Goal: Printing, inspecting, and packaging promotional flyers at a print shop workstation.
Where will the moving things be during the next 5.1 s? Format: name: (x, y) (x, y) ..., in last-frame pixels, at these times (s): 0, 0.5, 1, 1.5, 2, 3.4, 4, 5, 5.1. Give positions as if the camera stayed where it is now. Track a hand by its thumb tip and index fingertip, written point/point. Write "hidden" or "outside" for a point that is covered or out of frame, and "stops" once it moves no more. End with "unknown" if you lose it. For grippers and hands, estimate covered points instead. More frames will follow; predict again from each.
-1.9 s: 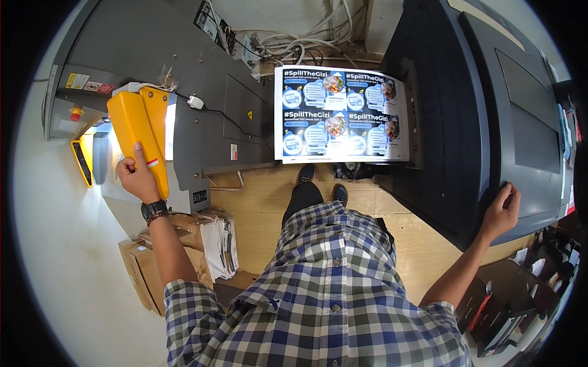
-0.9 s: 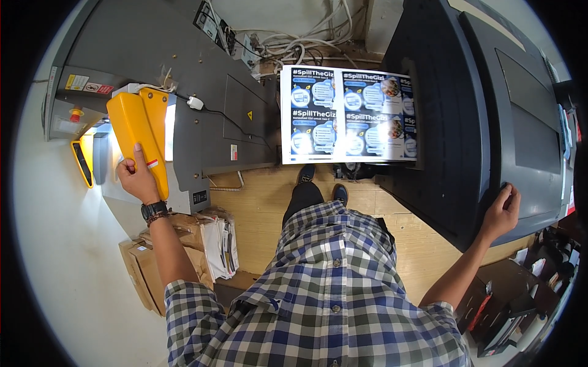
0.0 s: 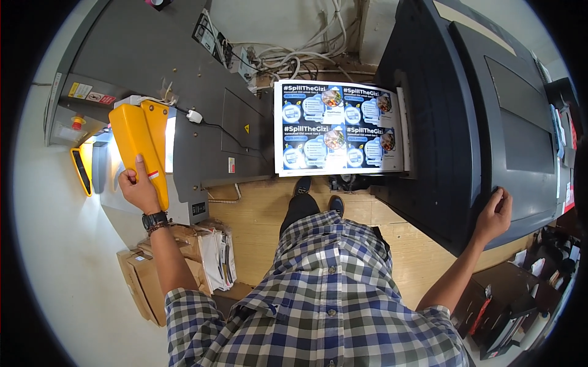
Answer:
stack of printed flyer sheets: (340, 128) (340, 128) (340, 128) (340, 128) (338, 128) (321, 124) (550, 137) (530, 139) (529, 141)
left hand: (139, 158)/(137, 176) (140, 157)/(138, 176) (140, 157)/(138, 176) (139, 157)/(137, 176) (278, 116)/(268, 129) (259, 108)/(258, 106) (469, 39)/(467, 32) unknown
right hand: (501, 190)/(500, 188) (501, 191)/(501, 189) (502, 192)/(501, 189) (501, 192)/(502, 190) (501, 190)/(501, 188) (387, 149)/(386, 139) (527, 253)/(536, 248) (512, 198)/(515, 190) (513, 194)/(516, 186)

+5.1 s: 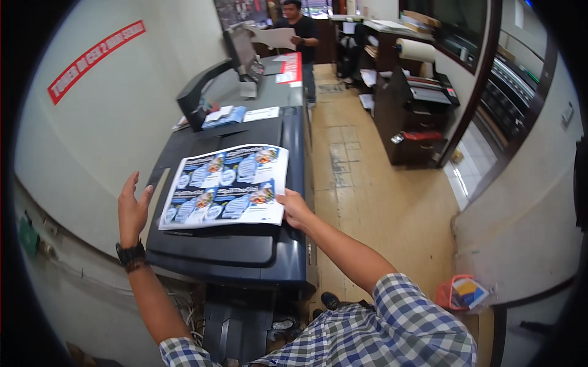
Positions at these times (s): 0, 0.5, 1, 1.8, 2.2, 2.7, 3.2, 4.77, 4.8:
stack of printed flyer sheets: (226, 186) (245, 178) stops
clear plastic bag: (398, 139) (398, 139) (398, 139) (398, 139) (396, 141) (423, 131) (442, 141) (454, 107) (453, 106)
red plastic bag: (421, 136) (421, 136) (421, 136) (421, 136) (421, 136) (421, 136) (424, 142) (438, 159) (438, 159)
dark wooden drawer: (419, 150) (419, 150) (419, 150) (419, 150) (419, 150) (419, 150) (429, 150) (431, 145) (431, 145)
left hand: (153, 186)/(144, 171) (341, 168)/(342, 142) (397, 171)/(392, 169) (403, 153)/(399, 151) (401, 155)/(397, 152) (424, 144)/(423, 144) (413, 150)/(407, 145) (453, 112)/(450, 114) (454, 111)/(452, 113)
right hand: (277, 194)/(271, 189) (336, 200)/(331, 204) (454, 270)/(452, 273) (458, 205)/(456, 210) (455, 186)/(453, 190) (450, 168)/(448, 172) (439, 145)/(439, 147) (456, 116)/(456, 117) (454, 115)/(455, 116)

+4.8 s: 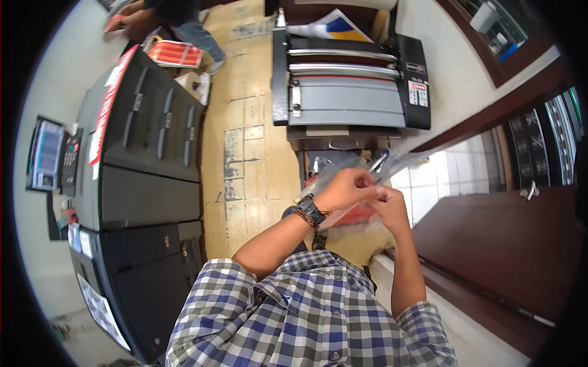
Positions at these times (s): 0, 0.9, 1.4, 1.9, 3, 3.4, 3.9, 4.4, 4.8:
clear plastic bag: (367, 182) (283, 225) (204, 277) (195, 280) (167, 298) (150, 334) (122, 364) (98, 350) (88, 340)
left hand: (373, 185)/(369, 179) (217, 234)/(233, 228) (181, 265)/(188, 262) (187, 271)/(193, 271) (197, 296)/(199, 294) (149, 325)/(149, 323) (113, 340)/(107, 334) (76, 336)/(77, 332) unknown
right hand: (366, 198)/(368, 198) (358, 217)/(364, 217) (196, 274)/(200, 271) (209, 293)/(210, 285) (180, 318)/(176, 315) (147, 322)/(146, 322) outside (129, 344)/(125, 346) (114, 333)/(111, 334)

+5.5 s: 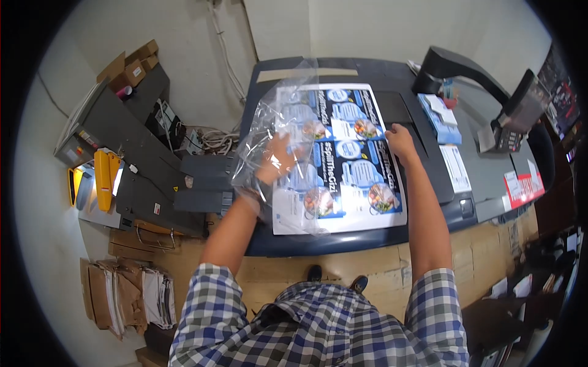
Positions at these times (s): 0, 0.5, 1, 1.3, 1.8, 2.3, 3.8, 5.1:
stack of printed flyer sheets: (334, 154) (347, 153) (378, 161) (374, 165) (388, 171) (368, 163) (421, 205) (398, 186)
clear plastic bag: (274, 147) (273, 151) (277, 155) (273, 171) (322, 185) (310, 167) (286, 125) (401, 132)
left hand: (303, 150)/(292, 133) (310, 158)/(294, 138) (324, 154)/(318, 152) (324, 173)/(317, 166) (372, 155)/(361, 149) (335, 157)/(334, 143) (299, 150)/(301, 137) (377, 182)/(332, 147)
right hand: (389, 132)/(393, 129) (400, 154)/(394, 146) (413, 164)/(411, 157) (412, 163)/(412, 149) (395, 145)/(390, 140) (377, 142)/(365, 149) (452, 267)/(448, 259) (405, 167)/(394, 157)

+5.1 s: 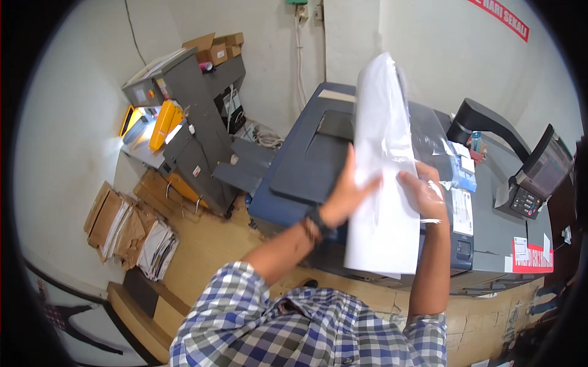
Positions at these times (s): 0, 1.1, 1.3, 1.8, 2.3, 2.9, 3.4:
stack of printed flyer sheets: (384, 174) (355, 183) (352, 185) (391, 79) (391, 94) (375, 144) (392, 180)
clear plastic bag: (404, 147) (366, 171) (357, 172) (396, 62) (391, 89) (375, 142) (392, 178)
left hand: (376, 180)/(350, 145) (342, 149)/(340, 151) (337, 145)/(335, 146) (346, 64)/(345, 58) (344, 122)/(344, 123) (341, 161)/(336, 161) (358, 232)/(362, 240)
right hand: (402, 175)/(398, 169) (409, 167)/(403, 168) (400, 166)/(397, 166) (449, 92)/(450, 86) (417, 139)/(417, 137) (419, 189)/(421, 184) (405, 216)/(403, 210)

